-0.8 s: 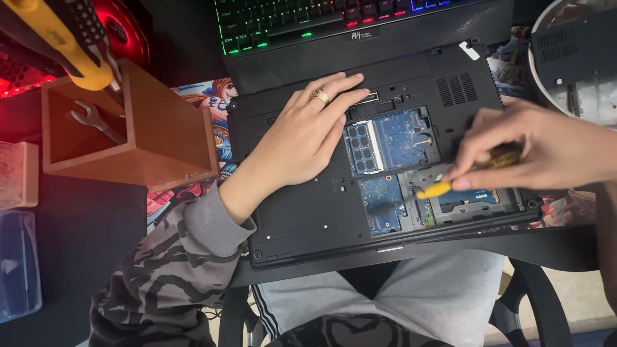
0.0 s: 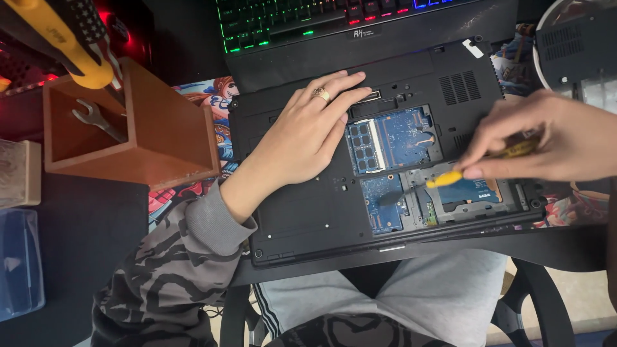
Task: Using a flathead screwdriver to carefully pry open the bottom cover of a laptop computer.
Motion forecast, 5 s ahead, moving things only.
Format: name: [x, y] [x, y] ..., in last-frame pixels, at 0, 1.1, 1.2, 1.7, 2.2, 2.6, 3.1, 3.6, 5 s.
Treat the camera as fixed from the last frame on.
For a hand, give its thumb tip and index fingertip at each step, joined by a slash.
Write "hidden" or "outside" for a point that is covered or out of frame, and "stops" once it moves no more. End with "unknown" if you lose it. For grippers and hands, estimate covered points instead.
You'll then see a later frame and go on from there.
yellow-handled brush tool: [449, 177] [470, 193] [480, 190] [479, 174] [475, 158] [479, 165] [480, 165] [461, 160] [442, 179]
right hand: [480, 183]/[462, 179] [496, 191]/[484, 190] [500, 190]/[490, 188] [506, 174]/[489, 169] [502, 160]/[484, 153] [505, 163]/[491, 159] [505, 162]/[489, 158] [488, 167]/[469, 157] [467, 182]/[455, 180]

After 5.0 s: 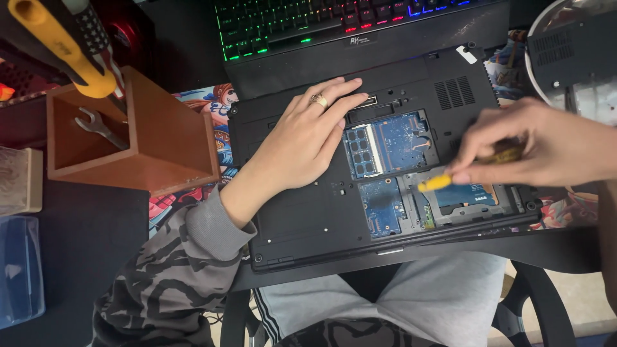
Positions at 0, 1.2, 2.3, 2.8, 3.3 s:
yellow-handled brush tool: [440, 182] [442, 177] [463, 188] [470, 196] [474, 173]
right hand: [464, 185]/[452, 183] [473, 186]/[462, 187] [485, 187]/[465, 178] [491, 194]/[476, 192] [502, 175]/[491, 172]

